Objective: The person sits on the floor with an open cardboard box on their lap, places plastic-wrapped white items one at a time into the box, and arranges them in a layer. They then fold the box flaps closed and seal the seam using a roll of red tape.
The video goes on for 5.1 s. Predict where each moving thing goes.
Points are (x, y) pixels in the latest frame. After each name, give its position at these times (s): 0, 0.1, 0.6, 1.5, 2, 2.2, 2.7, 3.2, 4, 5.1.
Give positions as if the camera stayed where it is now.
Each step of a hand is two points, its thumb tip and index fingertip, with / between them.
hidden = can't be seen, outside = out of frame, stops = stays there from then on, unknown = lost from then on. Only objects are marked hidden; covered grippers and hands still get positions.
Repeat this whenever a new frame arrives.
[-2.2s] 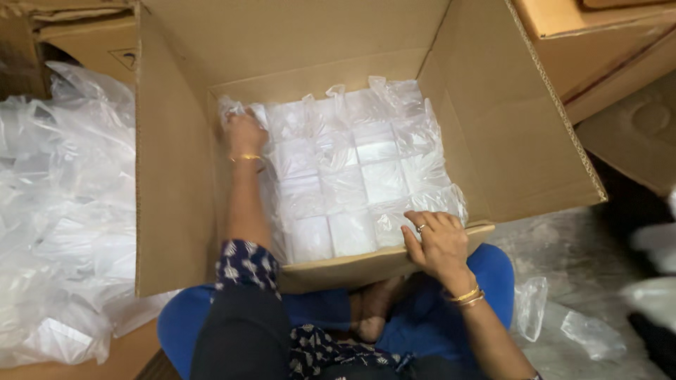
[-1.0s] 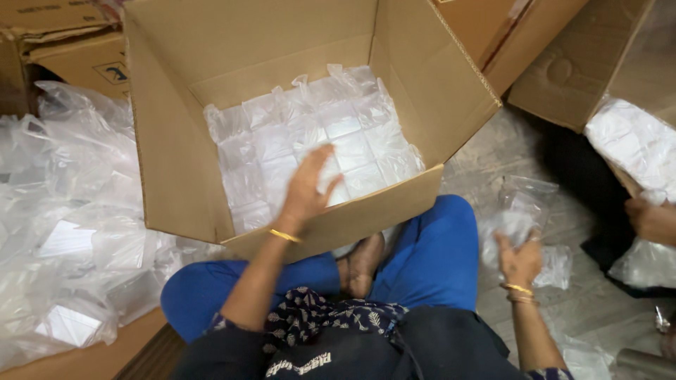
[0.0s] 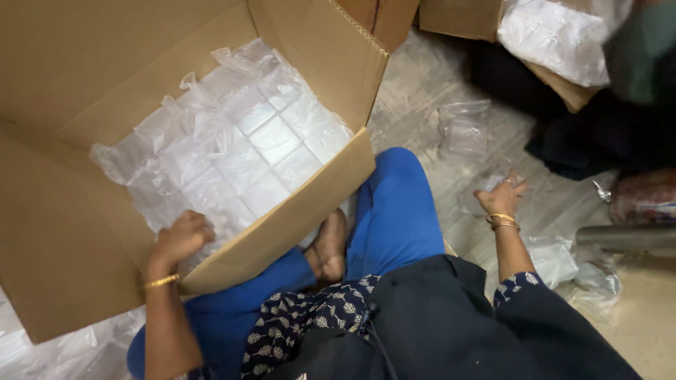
plastic-wrapped white box: (203, 241) (198, 237) (180, 255) stops
plastic-wrapped white box: (486, 193) (484, 183) (359, 191) (236, 213) (221, 225) stops
plastic-wrapped white box: (463, 132) (463, 132) (463, 132) (465, 133) (449, 148) (349, 201) (264, 200) (261, 196) (254, 199) (254, 199)
plastic-wrapped white box: hidden hidden hidden hidden hidden hidden hidden hidden (397, 96) (288, 188)
left hand: (213, 237)/(215, 231) (220, 236)/(212, 225) (341, 222)/(340, 172) (253, 223)/(249, 199) (258, 202)/(246, 181) (349, 236)/(344, 191) (263, 211)/(255, 189) (294, 206)/(290, 185) (42, 314)/outside (280, 224)/(253, 208)
right hand: (473, 189)/(516, 166) (476, 179)/(521, 164) (378, 212)/(380, 170) (449, 166)/(466, 133) (428, 183)/(460, 160) (357, 235)/(363, 224) (403, 104)/(414, 86) (342, 101)/(344, 80) (390, 154)/(407, 107) (303, 187)/(266, 136)

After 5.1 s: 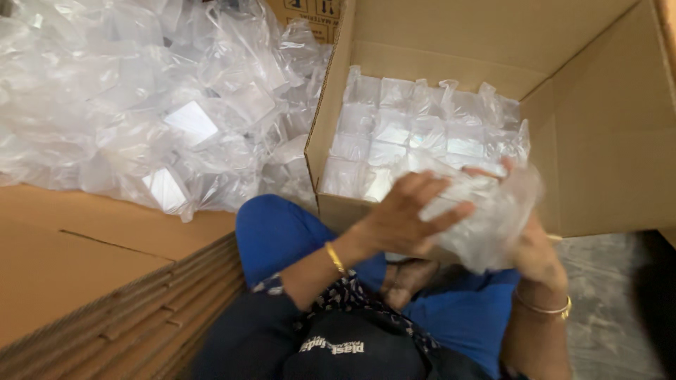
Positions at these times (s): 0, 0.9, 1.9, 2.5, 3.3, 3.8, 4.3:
plastic-wrapped white box: (486, 216) (504, 187) (506, 199) (521, 196) stops
plastic-wrapped white box: (166, 190) (166, 190) (140, 174) (331, 161) (357, 132) (350, 136) (350, 136)
left hand: (442, 230)/(470, 207) (207, 144)/(140, 152) (152, 171)/(127, 191) (344, 231)/(350, 220) (262, 159)/(221, 127) (261, 170)/(230, 131) (276, 151)/(243, 114)
right hand: (487, 225)/(499, 168) (481, 196)/(493, 166) (496, 190)/(505, 175) (362, 237)/(410, 194) (342, 142)/(348, 122) (368, 149)/(370, 127) (404, 166)/(402, 149)

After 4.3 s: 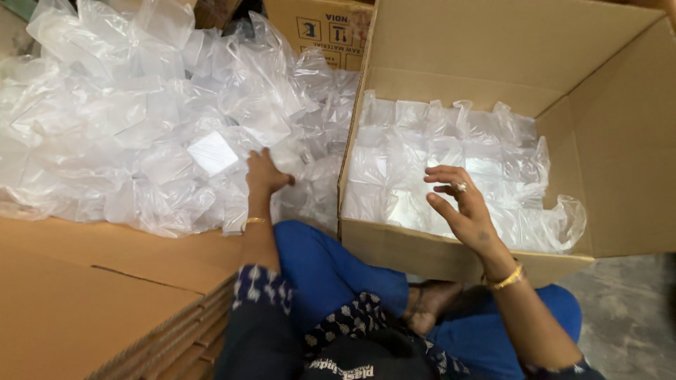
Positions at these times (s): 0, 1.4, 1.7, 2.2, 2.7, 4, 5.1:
plastic-wrapped white box: (279, 160) (416, 168) stops
plastic-wrapped white box: hidden (316, 173) (316, 173) (242, 110) (460, 163) hidden (455, 178)
plastic-wrapped white box: hidden hidden hidden hidden (274, 106) (385, 170) hidden
plastic-wrapped white box: (213, 153) (213, 153) (213, 153) (213, 153) (213, 153) (213, 153) (474, 249)
left hand: (294, 177)/(261, 143) (267, 170)/(244, 160) (326, 192)/(320, 150) (294, 140)/(250, 113) (298, 123)/(282, 110) (393, 217)/(360, 166) (450, 277)/(481, 200)
right hand: (430, 197)/(428, 180) (412, 182)/(420, 151) (410, 213)/(408, 184) (429, 208)/(440, 165) (469, 161)/(476, 158) (434, 251)/(496, 163) (508, 252)/(474, 204)

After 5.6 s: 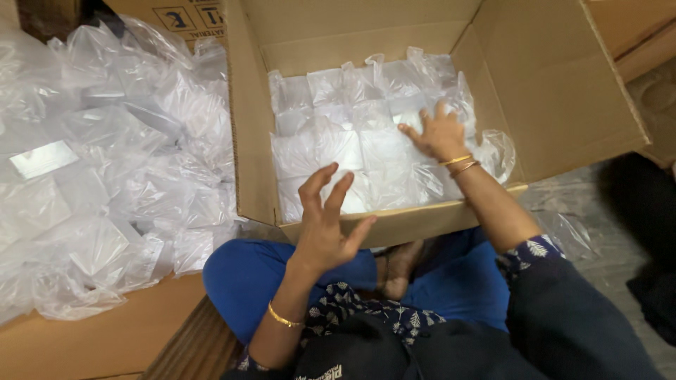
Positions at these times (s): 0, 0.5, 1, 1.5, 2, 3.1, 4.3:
plastic-wrapped white box: hidden hidden (242, 147) (360, 224) (455, 126) (465, 127) (465, 127)
plastic-wrapped white box: hidden hidden hidden hidden hidden (184, 178) (292, 100)
plastic-wrapped white box: hidden hidden hidden hidden hidden (516, 195) (360, 96)
left hand: (371, 219)/(346, 174) (184, 141)/(161, 131) (258, 157)/(238, 134) (326, 224)/(325, 187) (177, 174)/(147, 165) (203, 200)/(167, 184) (307, 100)/(295, 78)
right hand: (399, 126)/(423, 104) (397, 132)/(407, 112) (394, 131)/(400, 111) (377, 237)/(374, 189) (448, 109)/(454, 93) (505, 208)/(529, 176) (385, 93)/(384, 79)

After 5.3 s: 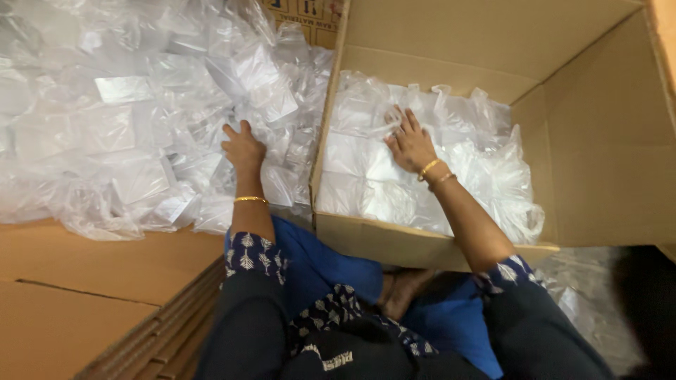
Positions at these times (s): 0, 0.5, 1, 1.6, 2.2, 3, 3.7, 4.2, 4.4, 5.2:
plastic-wrapped white box: (247, 132) (336, 139) (433, 130) stops
plastic-wrapped white box: hidden hidden (271, 161) (264, 163) (413, 150) (470, 136) stops
plastic-wrapped white box: hidden hidden hidden hidden hidden hidden (410, 204) (514, 132) (509, 130) (508, 143)
left hand: (256, 139)/(246, 118) (300, 176)/(274, 142) (282, 159)/(265, 134) (283, 206)/(279, 187) (376, 181)/(357, 116) (318, 156)/(305, 133) (355, 219)/(326, 192) (287, 192)/(287, 182) (293, 197)/(292, 188) (280, 198)/(263, 162)
right hand: (385, 136)/(386, 112) (398, 174)/(422, 101) (439, 121)/(453, 107) (426, 128)/(441, 106) (416, 192)/(476, 125) (448, 128)/(468, 113) (410, 228)/(432, 184) (528, 113)/(532, 106) (478, 131)/(498, 107) (413, 221)/(436, 152)

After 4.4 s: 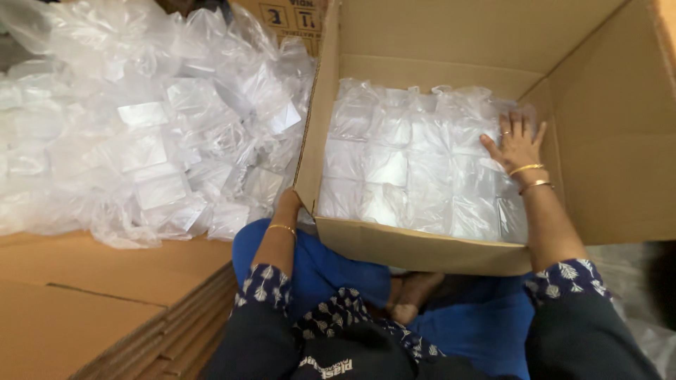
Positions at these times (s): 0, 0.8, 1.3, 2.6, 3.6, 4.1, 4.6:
plastic-wrapped white box: hidden (310, 176) (391, 81) (360, 92) stops
plastic-wrapped white box: hidden hidden hidden (275, 161) (139, 136) (393, 182) (398, 72)
plastic-wrapped white box: (587, 303) (587, 303) (587, 303) (587, 303) (587, 303) (590, 306) outside
left hand: (303, 204)/(302, 195) (271, 202)/(252, 169) (395, 217)/(400, 199) (283, 162)/(265, 138) (155, 164)/(105, 98) (389, 217)/(416, 166) (407, 111)/(416, 60)
right hand: (483, 129)/(503, 104) (407, 221)/(424, 152) (392, 67)/(411, 56) (337, 174)/(339, 133) (549, 296)/(599, 306) (549, 287)/(603, 305) (596, 241)/(656, 224)

